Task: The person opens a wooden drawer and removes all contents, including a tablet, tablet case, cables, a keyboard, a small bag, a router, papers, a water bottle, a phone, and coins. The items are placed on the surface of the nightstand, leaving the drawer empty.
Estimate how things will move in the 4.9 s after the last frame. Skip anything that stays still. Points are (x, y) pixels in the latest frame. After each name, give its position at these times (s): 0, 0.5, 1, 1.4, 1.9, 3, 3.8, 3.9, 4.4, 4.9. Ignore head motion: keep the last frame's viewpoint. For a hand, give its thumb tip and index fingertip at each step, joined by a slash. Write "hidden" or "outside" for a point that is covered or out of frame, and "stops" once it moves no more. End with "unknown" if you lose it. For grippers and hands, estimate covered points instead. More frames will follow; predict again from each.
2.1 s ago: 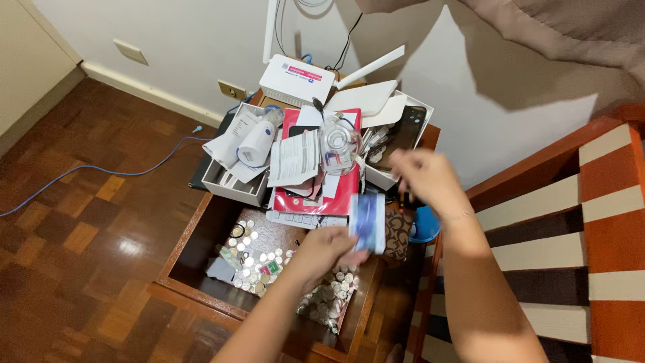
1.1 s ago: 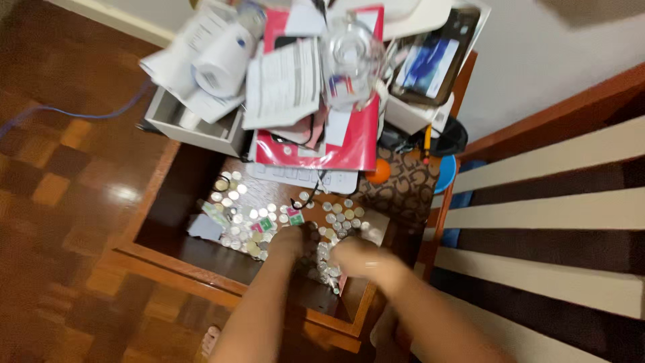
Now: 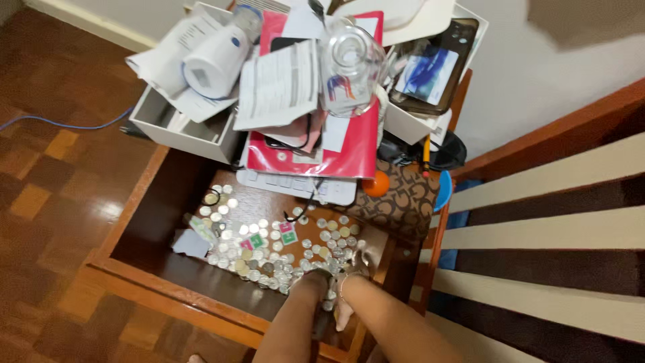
red, orange and blue SIM card pack: hidden (352, 322) (269, 257) (250, 192) outside (160, 40) stops
small flat rectangular item: (203, 230) (203, 230) (141, 135) (190, 115) hidden (171, 113) stops
left hand: (320, 301)/(324, 288) (268, 272)/(270, 269) (139, 151)/(129, 145) (194, 121)/(177, 120) (215, 98)/(209, 92) (208, 203)/(203, 215) (203, 236)/(202, 238) (202, 236)/(201, 238) (211, 245)/(210, 248) (233, 250)/(234, 253)
right hand: (337, 295)/(338, 273) (364, 340)/(348, 310) (278, 261)/(275, 246) (260, 197)/(252, 165) outside (322, 258)/(314, 265) (287, 242)/(287, 239) (281, 240)/(281, 237) (242, 247)/(241, 242) (203, 230)/(195, 217)

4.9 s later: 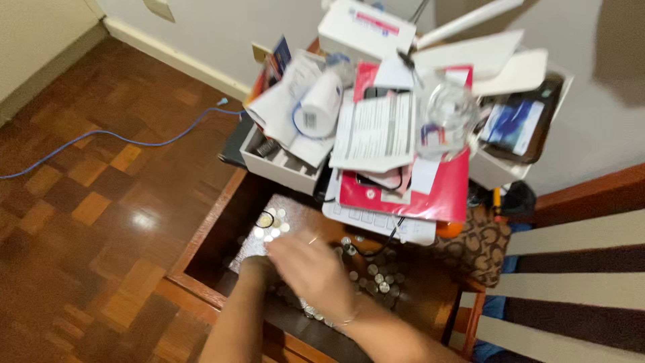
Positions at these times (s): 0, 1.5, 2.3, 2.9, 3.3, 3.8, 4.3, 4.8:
green and pink wipe packet: (300, 268) (300, 268) (300, 268) (302, 272) (304, 275) (325, 232) (477, 107) (522, 105)
green and pink wipe packet: hidden hidden (310, 261) (296, 273) (309, 281) (295, 238) (434, 114) (494, 120)
left hand: (277, 273)/(276, 276) (257, 206)/(252, 221) (261, 213)/(262, 210) (262, 217)/(263, 218) (274, 228)/(269, 229) (278, 219)/(276, 218) (384, 109)/(390, 122) (390, 222)/(386, 233)
right hand: (277, 256)/(273, 243) (328, 266)/(328, 266) (304, 269)/(305, 258) (300, 280)/(299, 259) (307, 277)/(313, 274) (306, 231)/(300, 233) (441, 102)/(445, 105) (494, 103)/(518, 100)

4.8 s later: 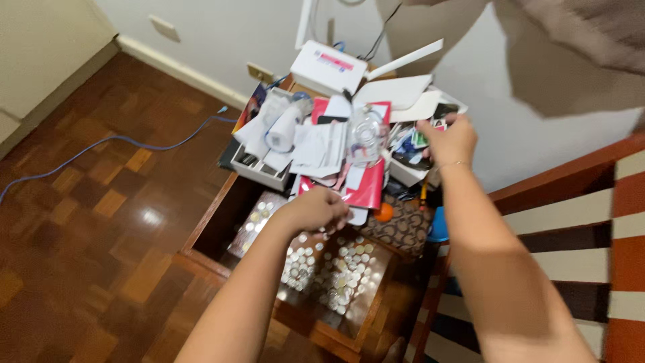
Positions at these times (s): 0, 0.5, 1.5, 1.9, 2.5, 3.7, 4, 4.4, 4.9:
green and pink wipe packet: (437, 125) (416, 127) stops
left hand: (343, 211)/(343, 219) (256, 259)/(258, 252) (243, 239)/(244, 235) (241, 243)/(245, 240) (240, 249)/(244, 245) (291, 268)/(292, 265) stops
right hand: (422, 122)/(443, 119) (316, 265)/(315, 247) (257, 255)/(249, 238) (277, 277)/(271, 270) (284, 275)/(282, 271) (309, 287)/(307, 281) (305, 288)/(300, 286) (304, 289)/(309, 289) (323, 294)/(323, 295)

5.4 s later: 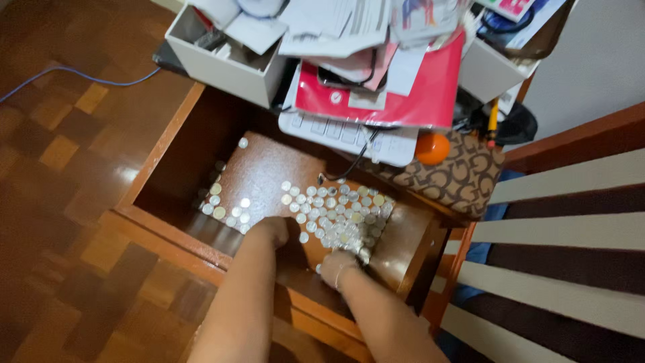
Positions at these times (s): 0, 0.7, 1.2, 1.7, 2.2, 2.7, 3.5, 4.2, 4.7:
handful of coins: hidden hidden (336, 234) (320, 214) (486, 60) (469, 52) (501, 29) stops
left hand: (285, 236)/(289, 232) (288, 239)/(289, 237) (313, 204)/(334, 212) (306, 193)/(323, 192) (461, 34)/(477, 33) (449, 31)/(471, 30) (301, 212)/(300, 187) (325, 242)/(330, 230) (330, 241)/(330, 240)
right hand: (324, 269)/(331, 269) (331, 287)/(335, 283) (332, 243)/(323, 241) (332, 207)/(331, 187) (627, 37)/(539, 28) (632, 12)/(527, 27) (369, 202)/(369, 200) (360, 225)/(360, 206) (361, 229)/(362, 222)

